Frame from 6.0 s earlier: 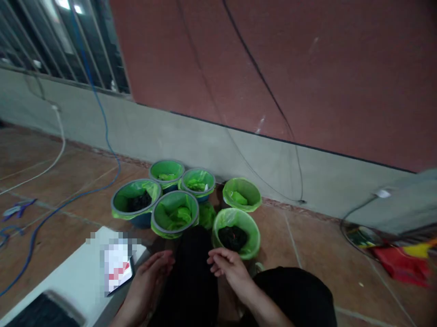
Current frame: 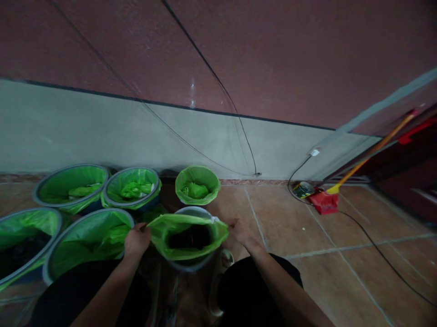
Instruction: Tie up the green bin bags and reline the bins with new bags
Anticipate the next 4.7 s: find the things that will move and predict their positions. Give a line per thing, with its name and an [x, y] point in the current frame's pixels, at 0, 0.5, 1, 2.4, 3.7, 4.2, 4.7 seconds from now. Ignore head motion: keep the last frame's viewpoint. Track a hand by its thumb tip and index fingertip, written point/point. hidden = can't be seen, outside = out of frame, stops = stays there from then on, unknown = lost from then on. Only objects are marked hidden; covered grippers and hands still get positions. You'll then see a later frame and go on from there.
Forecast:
right hand: [227, 229]/[228, 229] [209, 220]/[209, 222] [219, 202]/[215, 204] [191, 205]/[189, 210] [188, 204]/[183, 217] [190, 212]/[182, 202] [199, 221]/[200, 226]

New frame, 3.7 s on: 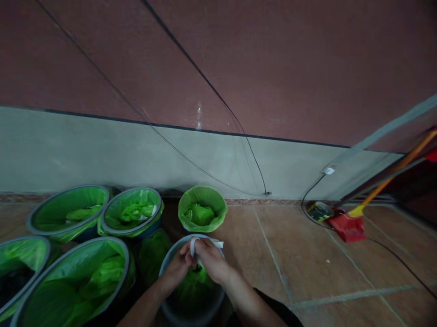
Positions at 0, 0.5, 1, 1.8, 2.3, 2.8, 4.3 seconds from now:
left hand: [199, 254]/[194, 260] [202, 257]/[197, 269] [196, 252]/[195, 257] [192, 255]/[197, 248] [184, 254]/[191, 255] [188, 252]/[182, 266] [193, 246]/[195, 254]
right hand: [192, 240]/[185, 257] [194, 249]/[185, 235] [205, 259]/[206, 267] [200, 255]/[188, 254] [204, 245]/[201, 254] [211, 244]/[212, 251] [192, 257]/[187, 249]

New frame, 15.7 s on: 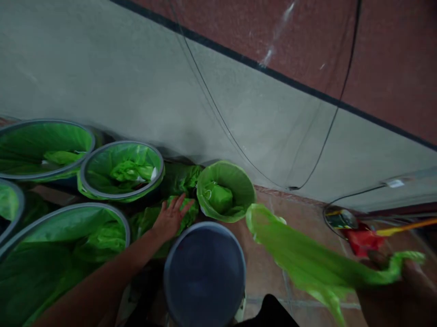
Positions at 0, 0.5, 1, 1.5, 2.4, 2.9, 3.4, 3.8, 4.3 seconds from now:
empty green bin bag: hidden hidden [310, 265] outside [217, 306] outside outside outside outside

